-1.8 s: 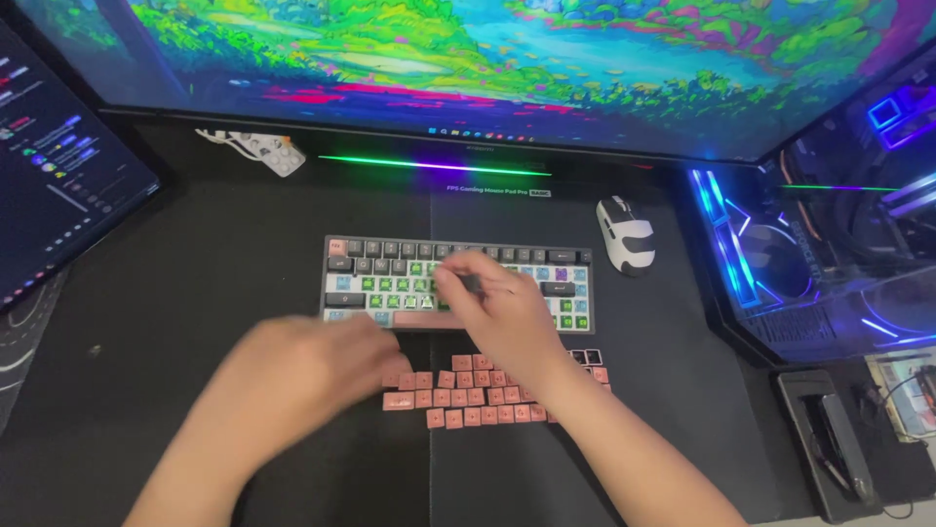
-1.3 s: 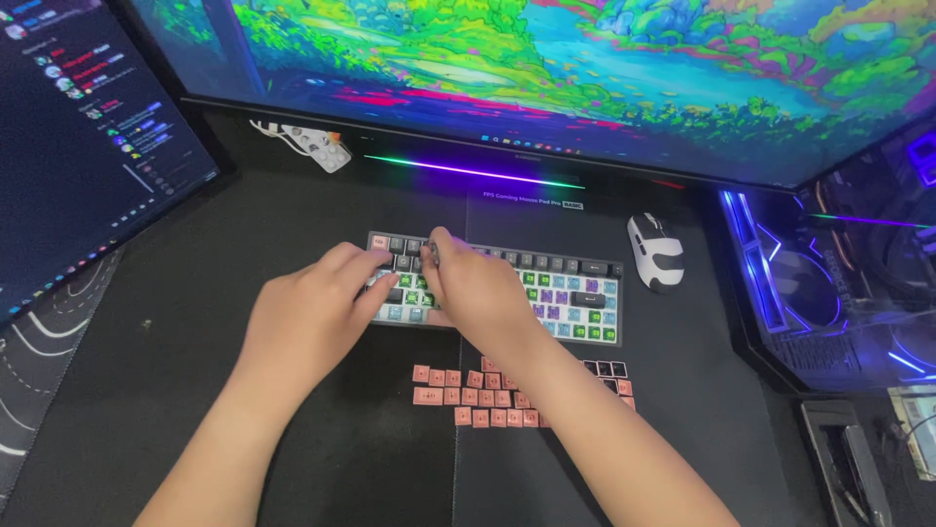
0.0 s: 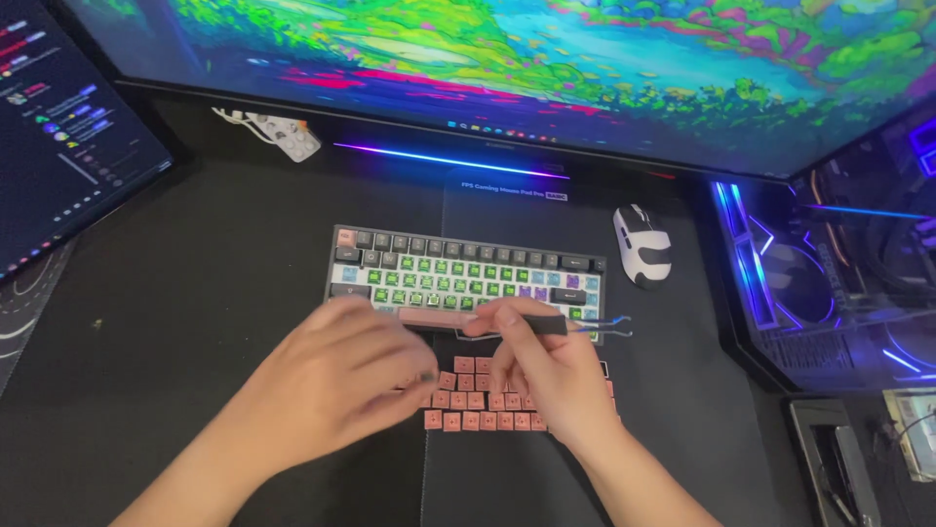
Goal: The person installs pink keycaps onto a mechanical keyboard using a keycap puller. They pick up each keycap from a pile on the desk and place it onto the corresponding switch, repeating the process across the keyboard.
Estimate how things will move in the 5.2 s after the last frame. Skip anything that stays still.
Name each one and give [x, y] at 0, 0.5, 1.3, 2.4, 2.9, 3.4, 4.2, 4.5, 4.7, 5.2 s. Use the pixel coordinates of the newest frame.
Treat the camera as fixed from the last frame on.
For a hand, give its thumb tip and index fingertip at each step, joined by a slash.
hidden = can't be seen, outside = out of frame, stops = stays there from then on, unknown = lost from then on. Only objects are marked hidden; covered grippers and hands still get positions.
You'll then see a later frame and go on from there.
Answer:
keycap puller: [544, 325] [546, 319] [527, 324] [409, 247] [446, 229] [512, 330] [527, 329] [520, 334] [516, 335] [523, 331]
small black and pink keycap (E): [427, 379] hidden hidden [417, 423] stops
small black and pink keycap (W): [389, 261] [389, 261] [389, 261] hidden [395, 256] [441, 339] [404, 407] [391, 429] [396, 425] [400, 421]
left hand: [433, 383]/[416, 386] [407, 440]/[373, 462] [397, 424]/[389, 448] [323, 280]/[312, 264] [374, 288]/[365, 247] [434, 358]/[437, 333] [391, 467]/[395, 444] [394, 456]/[391, 442] [386, 453]/[394, 432] [383, 452]/[397, 428]
right hand: [506, 310]/[477, 320] [504, 307]/[511, 380] [493, 313]/[471, 344] [384, 248]/[392, 264] [400, 222]/[394, 256] [467, 321]/[445, 324] [484, 312]/[461, 319] [479, 320]/[460, 319] [476, 323]/[457, 321] [507, 304]/[459, 303]

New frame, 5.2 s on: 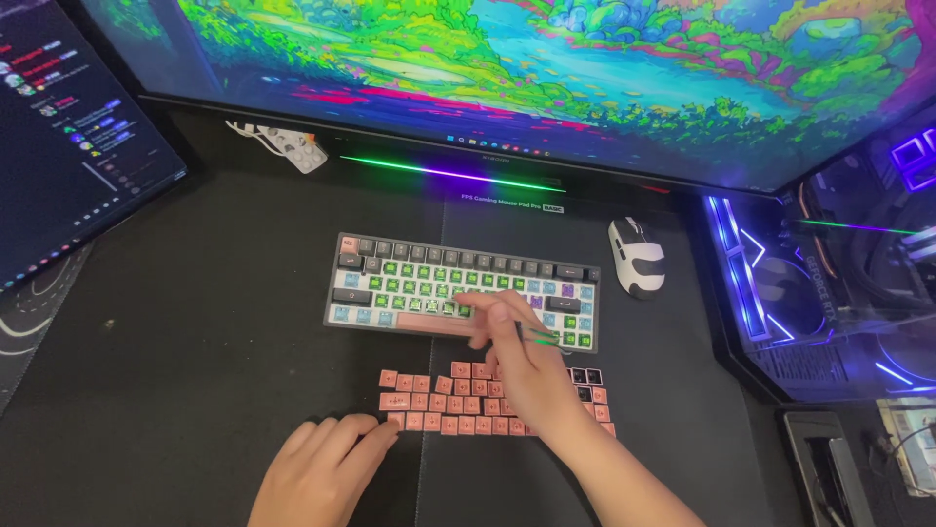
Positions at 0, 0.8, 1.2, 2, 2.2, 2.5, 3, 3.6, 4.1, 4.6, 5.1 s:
keycap puller: [515, 331] [404, 263] [379, 247] [489, 343] [493, 348] [515, 342] [501, 341] [483, 340] [457, 315] [402, 249] [372, 237]
small black and pink keycap (Q): [371, 265] [371, 265] [387, 289] [429, 352] [428, 355] [374, 423] stops
left hand: [378, 449]/[393, 427] [303, 242]/[317, 224] [337, 279]/[337, 252] [412, 367]/[425, 337] [408, 377]/[421, 353] [366, 446]/[376, 417] [365, 445]/[376, 426] [370, 440]/[364, 409] [370, 440]/[366, 401] [355, 434]/[342, 377] [283, 249]/[263, 211]
right hand: [499, 304]/[455, 304] [379, 257]/[382, 266] [362, 252]/[378, 265] [437, 339]/[415, 337] [444, 342]/[424, 344] [467, 329]/[445, 326] [460, 330]/[436, 329] [453, 328]/[435, 315] [424, 305]/[411, 307] [375, 240]/[373, 266] [347, 237]/[351, 246]

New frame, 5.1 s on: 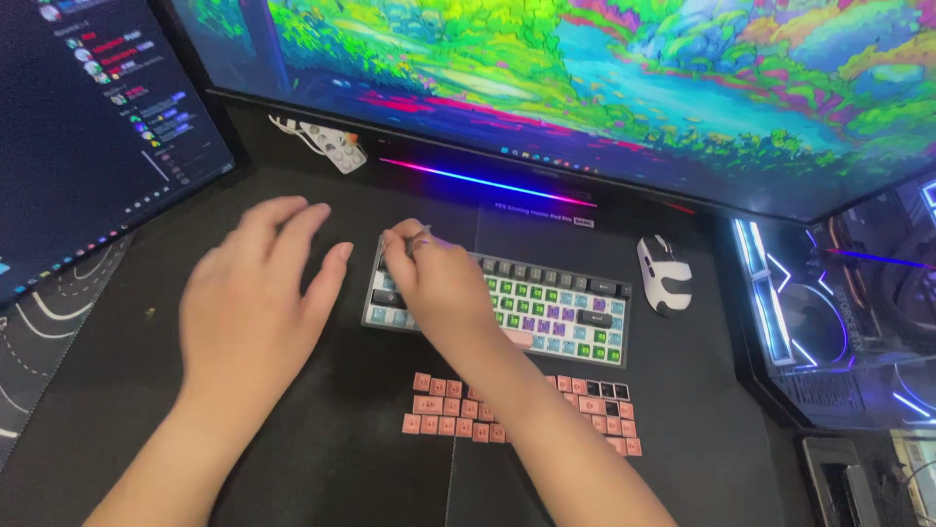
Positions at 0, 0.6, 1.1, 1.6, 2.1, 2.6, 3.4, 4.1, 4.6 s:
keycap puller: [415, 242] [428, 225] [553, 311] [718, 303] [689, 295] [655, 280] [687, 318] [722, 314] [701, 313]
wide black and pink keycap (Tab): [386, 262] [384, 256] [417, 364] [390, 421] [416, 420] stops
black and pink keycap (end key): hidden hidden hidden [626, 290] [626, 290] [620, 305] [609, 333] [655, 425] [652, 473]
left hand: [338, 250]/[322, 211] [385, 284]/[380, 254] [421, 374]/[411, 388] [391, 434]/[383, 427] [424, 415]/[431, 391] [519, 402]/[530, 387] [620, 355]/[612, 329] [651, 428]/[636, 433] [654, 479]/[636, 485]
right hand: [393, 241]/[393, 249] [394, 229]/[403, 237] [515, 299]/[495, 323] [677, 283]/[679, 287] [665, 280]/[651, 288] [632, 274]/[627, 283] [644, 303]/[607, 328] [676, 293]/[639, 305] [660, 294]/[645, 285]

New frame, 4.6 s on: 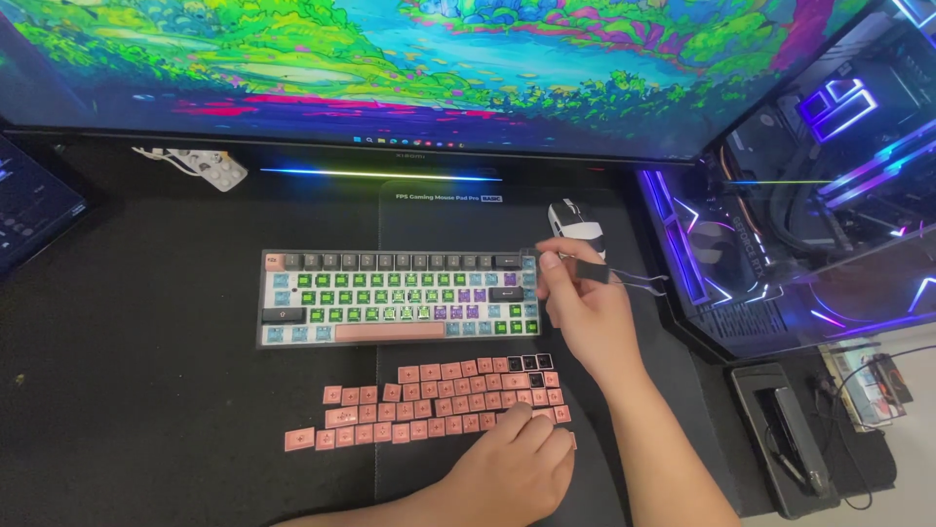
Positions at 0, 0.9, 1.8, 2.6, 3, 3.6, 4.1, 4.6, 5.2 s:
keycap puller: [591, 271] [569, 257] [517, 246] [545, 274] [555, 281] [573, 264] [571, 263] [539, 264] [503, 256]
small black and pink keycap (equals): [484, 262] [484, 262] [484, 262] [476, 289] [488, 305] [522, 377] [551, 437] [551, 436] [543, 437]
left hand: [573, 444]/[560, 453] [592, 462]/[551, 432] [469, 297]/[463, 264] [478, 304]/[474, 279] [476, 312]/[491, 284] [543, 450]/[527, 468] [540, 438]/[535, 442] [546, 464]/[538, 439] [480, 356]/[487, 333]
right hand: [548, 260]/[536, 253] [539, 251]/[540, 256] [496, 236]/[492, 250] [512, 267]/[489, 268] [520, 269]/[499, 273] [537, 251]/[515, 263] [552, 245]/[513, 252] [518, 253]/[505, 261] [481, 250]/[480, 260]

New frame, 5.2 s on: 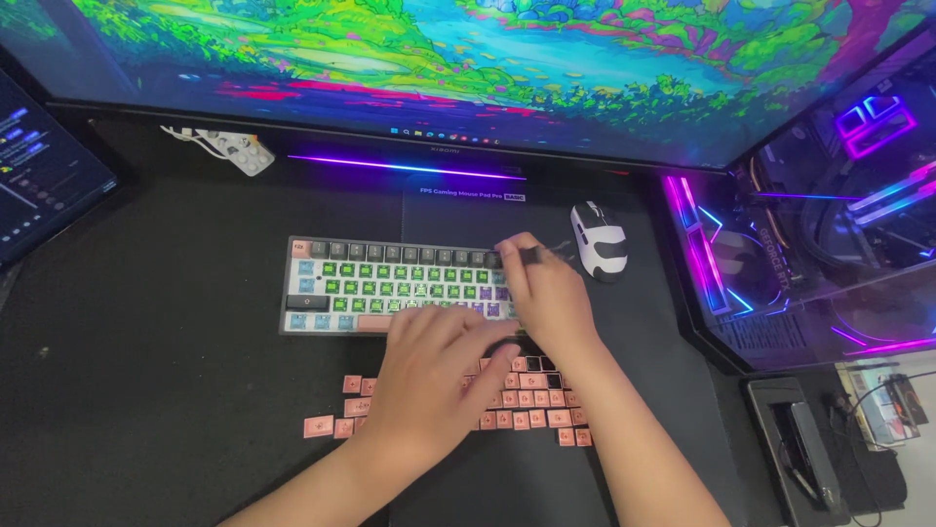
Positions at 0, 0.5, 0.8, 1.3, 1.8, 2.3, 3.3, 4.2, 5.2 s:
keycap puller: [529, 255] [564, 289] [568, 306] [581, 291] [592, 276] [587, 271] [533, 268] [538, 275] [600, 275]
small black and pink keycap (minus): [493, 261] [486, 305] [487, 310] [513, 310] hidden hidden [550, 440] stops
small black and pink keycap (0): [477, 259] [477, 259] [477, 259] [477, 259] [477, 259] [477, 259] [477, 259] [469, 295] hidden
left hand: [510, 353]/[516, 330] [497, 323]/[495, 294] [496, 324]/[493, 302] [504, 336]/[522, 304] [546, 491]/[538, 466] [532, 450]/[530, 450] [563, 457]/[527, 428] [474, 313]/[468, 283] [511, 498]/[485, 474]
right hand: [508, 248]/[505, 258] [523, 280]/[494, 297] [520, 294]/[492, 298] [528, 282]/[508, 283] [543, 267]/[530, 261] [554, 257]/[525, 266] [510, 256]/[504, 268] [503, 264]/[479, 290] [557, 257]/[535, 261]

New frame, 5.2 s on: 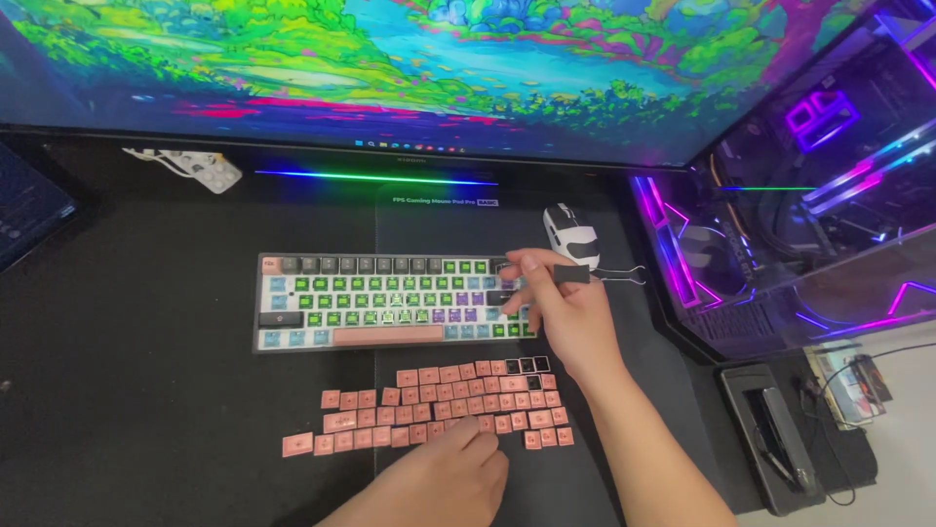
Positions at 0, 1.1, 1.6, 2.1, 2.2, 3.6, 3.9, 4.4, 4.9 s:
keycap puller: [570, 274] [572, 276] [506, 278] [451, 241] [461, 234] [528, 306] [543, 296] [553, 287] [552, 283]
small black and pink keycap (9): [434, 266] [434, 266] [434, 266] [434, 266] [434, 266] [457, 328] [491, 378] hidden hidden
left hand: [497, 500]/[471, 478] [508, 448]/[493, 460] [442, 375]/[445, 396] [407, 309]/[397, 291] [403, 308]/[396, 286] [456, 343]/[464, 315] [491, 415]/[503, 383] [501, 480]/[487, 476] [492, 452]/[472, 464]
right hand: [528, 258]/[507, 264] [550, 253]/[498, 263] [477, 271]/[472, 274] [422, 247]/[439, 260] [431, 232]/[442, 260] [473, 310]/[458, 307] [489, 291]/[474, 289] [504, 281]/[491, 277] [504, 280]/[490, 277]

